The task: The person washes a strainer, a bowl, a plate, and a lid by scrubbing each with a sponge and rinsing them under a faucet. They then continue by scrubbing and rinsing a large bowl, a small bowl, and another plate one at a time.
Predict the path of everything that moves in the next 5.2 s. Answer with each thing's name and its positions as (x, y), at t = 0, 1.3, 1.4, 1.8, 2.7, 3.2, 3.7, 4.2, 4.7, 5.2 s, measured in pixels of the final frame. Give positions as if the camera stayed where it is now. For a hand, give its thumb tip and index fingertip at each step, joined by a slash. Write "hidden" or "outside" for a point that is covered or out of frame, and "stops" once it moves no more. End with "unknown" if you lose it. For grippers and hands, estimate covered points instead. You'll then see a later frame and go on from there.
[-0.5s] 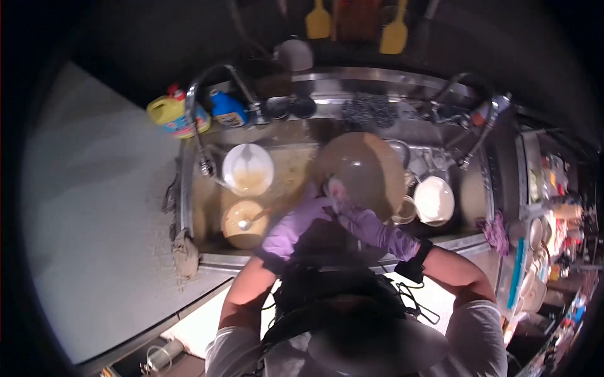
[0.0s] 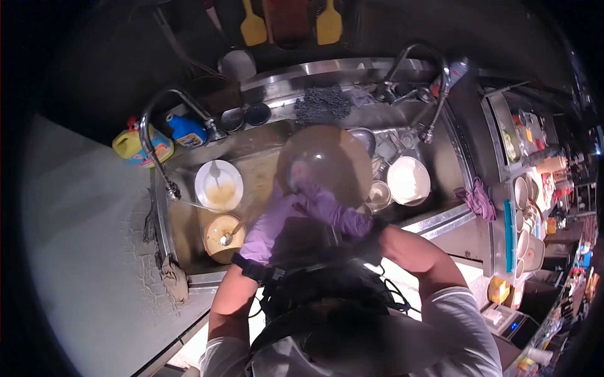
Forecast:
large beige bowl: (325, 170) (317, 181) (320, 183) (321, 179) (323, 174) (316, 170) (294, 167) (287, 166) (285, 174) (299, 175)
blue and pink sponge cloth: (300, 176) (280, 166) (298, 138) (305, 195) (341, 158) (318, 157) (335, 118) (319, 112) (324, 176) (265, 166)
left hand: (296, 200)/(288, 172) (291, 198)/(289, 195) (290, 199)/(288, 196) (290, 193)/(293, 193) (294, 185)/(291, 176) (308, 209)/(317, 195) (296, 182)/(297, 173) (260, 178)/(261, 165) (257, 184)/(269, 175) (259, 179)/(274, 169)
right hand: (301, 202)/(298, 182) (291, 159)/(285, 159) (305, 146)/(297, 146) (319, 200)/(310, 193) (343, 165)/(343, 160) (331, 161)/(322, 156) (346, 135)/(343, 127) (330, 126)/(319, 115) (327, 199)/(323, 182) (275, 187)/(263, 170)

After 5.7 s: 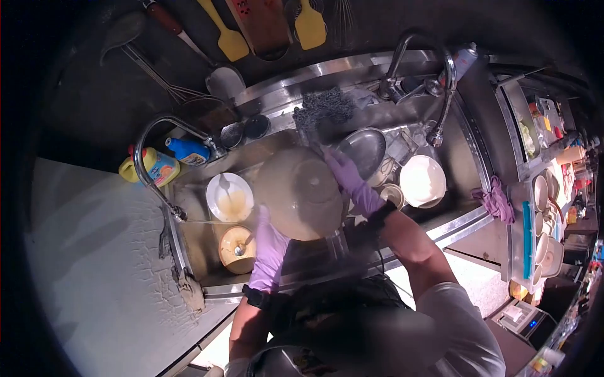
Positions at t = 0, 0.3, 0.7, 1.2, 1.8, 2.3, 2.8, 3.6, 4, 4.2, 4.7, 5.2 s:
large beige bowl: (299, 193) (299, 192) (305, 195) (319, 178) (356, 186) (398, 183) (425, 178) (425, 178) (425, 178) (425, 178) (425, 178) hidden
blue and pink sponge cloth: (323, 151) (304, 176) (289, 159) (359, 188) (402, 160) (429, 212) (414, 206) (393, 202) (381, 206) (368, 209) (307, 190) (204, 177)
white plate: (229, 197) (229, 197) (229, 197) (229, 197) (229, 197) (229, 197) (229, 197) (229, 197) (229, 197) (233, 198) (208, 207) (183, 238)
left hand: (262, 205)/(277, 196) (263, 202)/(276, 194) (268, 208)/(279, 199) (287, 181)/(308, 173) (346, 182)/(357, 177) (420, 220)/(423, 210) (362, 190)/(371, 180) (201, 223)/(202, 221) (210, 207)/(207, 204) (219, 207)/(215, 203) (198, 209)/(198, 204) (176, 251)/(177, 233)
right hand: (328, 158)/(323, 148) (316, 195)/(308, 180) (288, 168)/(279, 162) (349, 206)/(353, 186) (399, 160)/(386, 156) (444, 197)/(429, 197) (419, 203)/(420, 199) (392, 206)/(391, 198) (390, 197)/(383, 192) (376, 199)/(371, 193) (310, 179)/(310, 168) (203, 176)/(199, 171)

